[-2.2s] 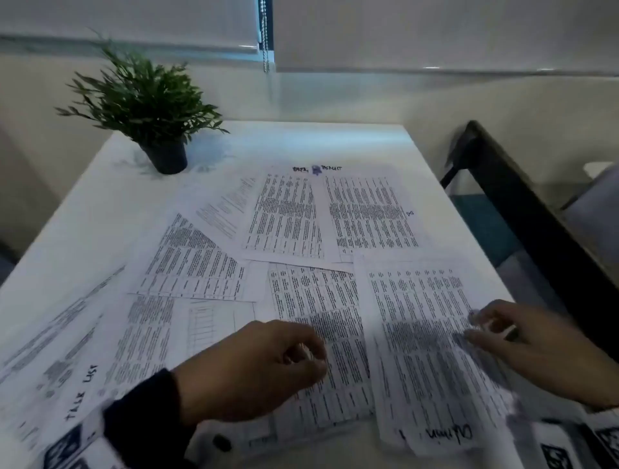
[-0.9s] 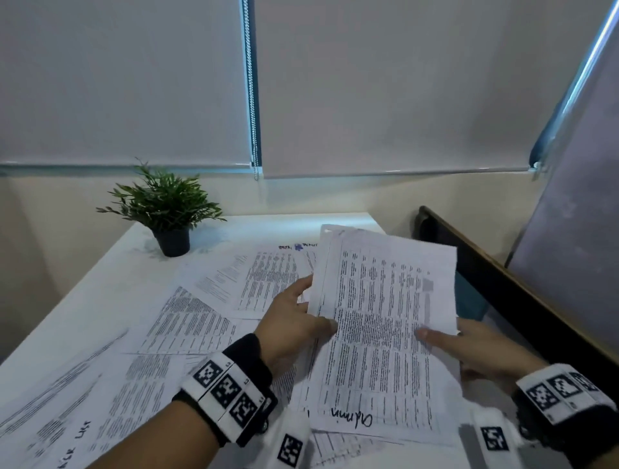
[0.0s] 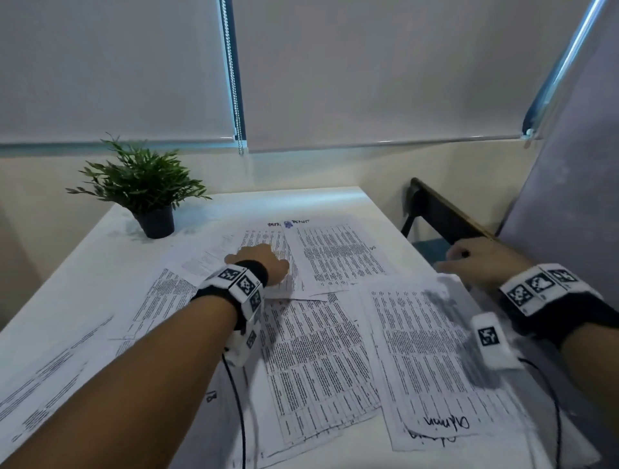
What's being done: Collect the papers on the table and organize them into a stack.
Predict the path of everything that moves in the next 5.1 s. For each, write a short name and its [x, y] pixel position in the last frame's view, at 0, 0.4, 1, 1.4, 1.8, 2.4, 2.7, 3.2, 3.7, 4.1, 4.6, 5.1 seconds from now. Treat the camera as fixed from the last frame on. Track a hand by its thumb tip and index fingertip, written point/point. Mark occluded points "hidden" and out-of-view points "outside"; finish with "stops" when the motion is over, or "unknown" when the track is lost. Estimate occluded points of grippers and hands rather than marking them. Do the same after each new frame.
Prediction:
printed sheet with blue scribble and heading: [336, 251] [339, 249] [310, 248] [299, 257] [297, 256] [304, 217] [366, 258] [403, 285] [403, 285] [403, 285] [403, 285] hidden
printed sheet with handwritten heading: [266, 250] [272, 258] [263, 251] [277, 266] hidden hidden hidden hidden hidden hidden hidden hidden
faintly printed text sheets: [203, 261] [203, 261] [203, 261] [203, 261] [203, 261] [203, 261] [203, 261] [203, 261] [203, 261] [236, 259] [231, 257] [287, 231]
left hand: [288, 260]/[266, 259] [281, 264]/[249, 251] [267, 250]/[244, 240] [285, 259]/[252, 238] [278, 257]/[241, 227] [271, 219]/[282, 158] [272, 227]/[271, 195] [217, 276]/[218, 274] [181, 256]/[170, 272] [175, 268]/[156, 260] [191, 252]/[186, 216] [213, 223]/[211, 197]
right hand: [433, 264]/[448, 265] [363, 254]/[385, 259] [334, 271]/[345, 261] [325, 277]/[333, 261] [321, 278]/[332, 263] [328, 204]/[344, 227] [402, 235]/[406, 239] [446, 289]/[458, 281] [272, 249]/[290, 257] [242, 273]/[262, 262] [244, 282]/[266, 282] [348, 230]/[353, 225]

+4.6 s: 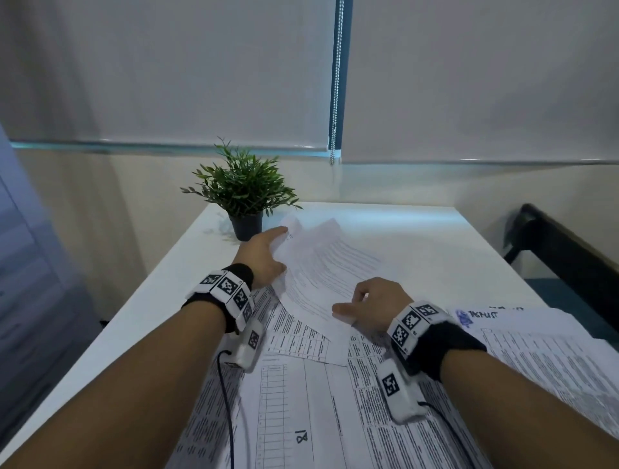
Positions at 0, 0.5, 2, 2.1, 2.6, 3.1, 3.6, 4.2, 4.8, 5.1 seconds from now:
faintly printed text sheets: [324, 276] [395, 258] hidden hidden hidden hidden hidden hidden hidden hidden
printed sheets numbered 10: [401, 425] [401, 425] [413, 419] [402, 426] [373, 364] [370, 391] [516, 377] [586, 447] outside outside
printed table sheets: hidden hidden hidden hidden hidden hidden [362, 406] [362, 401] [336, 387] [374, 368]
left hand: [283, 263]/[282, 225] [324, 243]/[321, 213] [365, 346]/[318, 340] [371, 346]/[332, 335] [327, 269]/[314, 197] [282, 267]/[292, 266] [392, 314]/[377, 294] [366, 353]/[301, 338] [283, 312]/[283, 292] [310, 288]/[310, 267]
right hand: [336, 306]/[358, 309] [468, 267]/[476, 262] [405, 370]/[424, 353] [383, 389]/[415, 381] [410, 308]/[440, 289] [413, 315]/[418, 316] [564, 310]/[567, 320] outside [377, 344]/[409, 340] [416, 313]/[415, 312]

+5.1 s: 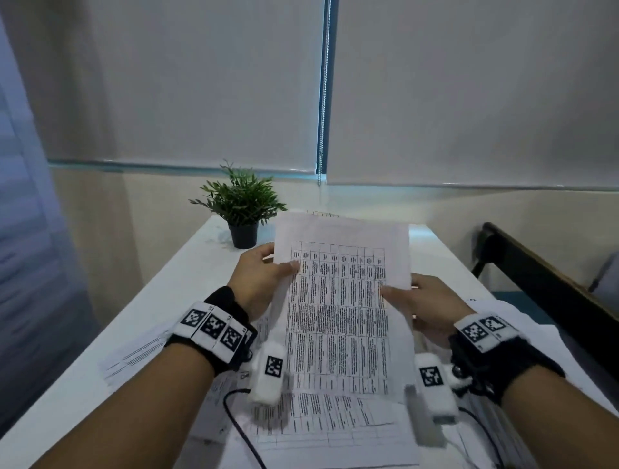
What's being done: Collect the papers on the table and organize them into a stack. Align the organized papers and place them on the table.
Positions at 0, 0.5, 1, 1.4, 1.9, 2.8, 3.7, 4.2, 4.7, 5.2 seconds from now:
printed table sheets: [340, 309] [474, 342] [516, 369] [516, 369] [516, 369] hidden hidden hidden hidden hidden
printed sheets numbered 21: [329, 416] [329, 416] [329, 416] [307, 369] [306, 370] [432, 309] [492, 374] stops
sheets with TASK LIST in the margin: [229, 335] [229, 335] [229, 335] [229, 335] [229, 335] [229, 335] [260, 369] [261, 374] [270, 376] [312, 268]
left hand: [297, 270]/[297, 255] [401, 309]/[397, 290] [350, 304]/[341, 290] [259, 314]/[243, 299] [283, 332]/[273, 303] [352, 263]/[354, 219] [221, 326]/[197, 317] [237, 353]/[220, 336] [251, 355]/[230, 318] [272, 262]/[280, 238]
right hand: [381, 291]/[381, 293] [510, 311]/[514, 316] [540, 319]/[547, 322] [344, 331]/[373, 343] [332, 349]/[354, 335] [473, 291]/[469, 290] [298, 328]/[332, 345] [291, 341]/[317, 341] [297, 346]/[319, 331] [345, 289]/[361, 293]

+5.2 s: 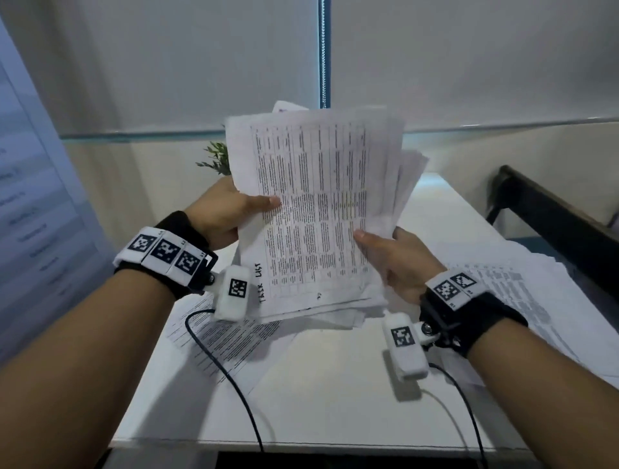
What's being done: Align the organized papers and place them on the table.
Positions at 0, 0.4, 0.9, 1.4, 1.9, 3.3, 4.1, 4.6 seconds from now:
sheets with TASK LIST in the margin: [314, 213] [461, 272] [499, 303] [499, 303] [499, 303] hidden hidden hidden
printed sheet headed TASKLIST: [232, 338] [232, 338] [244, 326] [255, 315] [355, 195] [497, 301] [349, 300] [340, 276]
thick stack of papers: hidden hidden hidden hidden hidden [487, 305] [348, 308] [340, 280]
left hand: [276, 210]/[283, 187] [412, 263]/[413, 258] [377, 253]/[364, 245] [256, 314]/[237, 262] [326, 201]/[339, 156] [449, 277]/[435, 284] [330, 273]/[306, 265] [304, 261]/[265, 232]
right hand: [348, 231]/[366, 237] [506, 262]/[506, 257] [528, 270]/[557, 260] [283, 315]/[310, 304] [372, 222]/[378, 237] [541, 299]/[538, 291] [372, 295]/[387, 280] [382, 264]/[382, 254]

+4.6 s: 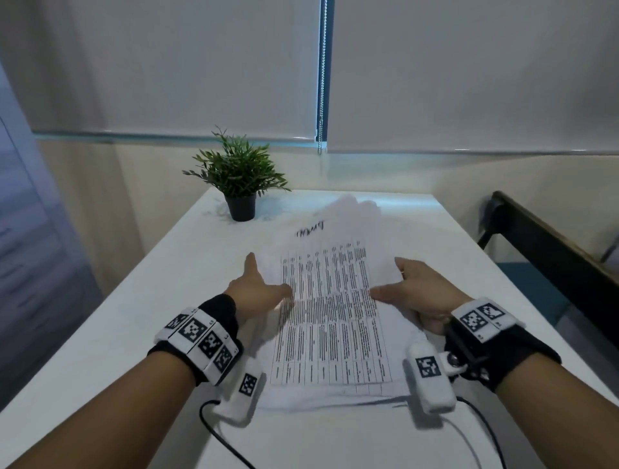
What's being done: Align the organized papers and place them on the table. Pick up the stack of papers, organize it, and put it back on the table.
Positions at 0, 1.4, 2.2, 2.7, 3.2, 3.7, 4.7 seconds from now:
printed sheet headed TASKLIST: [329, 309] [367, 248] [389, 241] [364, 235] [366, 273] [366, 275] [365, 265]
thick stack of papers: [329, 309] [367, 248] [389, 241] [364, 235] [367, 271] [366, 273] [365, 265]
left hand: [291, 288]/[251, 252] [314, 198]/[305, 172] [353, 189]/[355, 168] [288, 237]/[295, 217] [301, 231]/[288, 207] [295, 243]/[288, 217] [287, 243]/[292, 210]
right hand: [375, 296]/[375, 284] [430, 218]/[430, 203] [412, 193]/[416, 178] [425, 242]/[429, 213] [429, 247]/[432, 233] [433, 255]/[440, 227] [431, 255]/[438, 231]

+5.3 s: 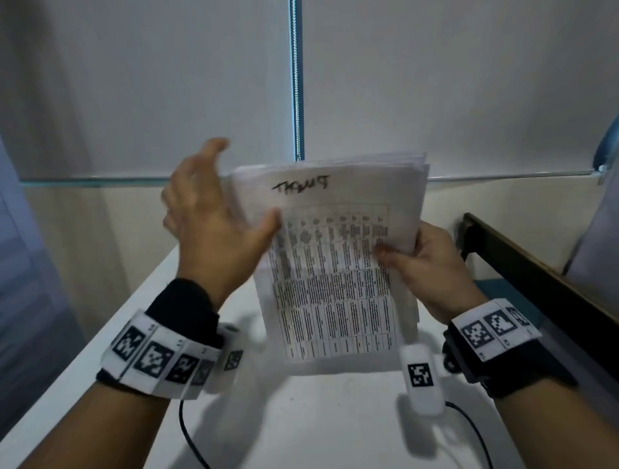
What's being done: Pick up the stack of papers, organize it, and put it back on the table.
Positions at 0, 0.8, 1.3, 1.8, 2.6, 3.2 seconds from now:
printed sheet headed TASKLIST: [334, 269] [328, 284] [325, 264] [315, 269] [311, 328] [311, 328]
thick stack of papers: [334, 269] [328, 284] [325, 264] [315, 269] [311, 328] [311, 328]
left hand: [275, 212]/[230, 148] [288, 276]/[275, 247] [275, 248]/[273, 237] [281, 331]/[275, 317] [274, 326]/[258, 288] [310, 355]/[301, 313]
right hand: [375, 250]/[371, 233] [362, 284]/[376, 256] [370, 246]/[367, 234] [368, 325]/[357, 308] [349, 325]/[368, 292] [329, 351]/[323, 316]

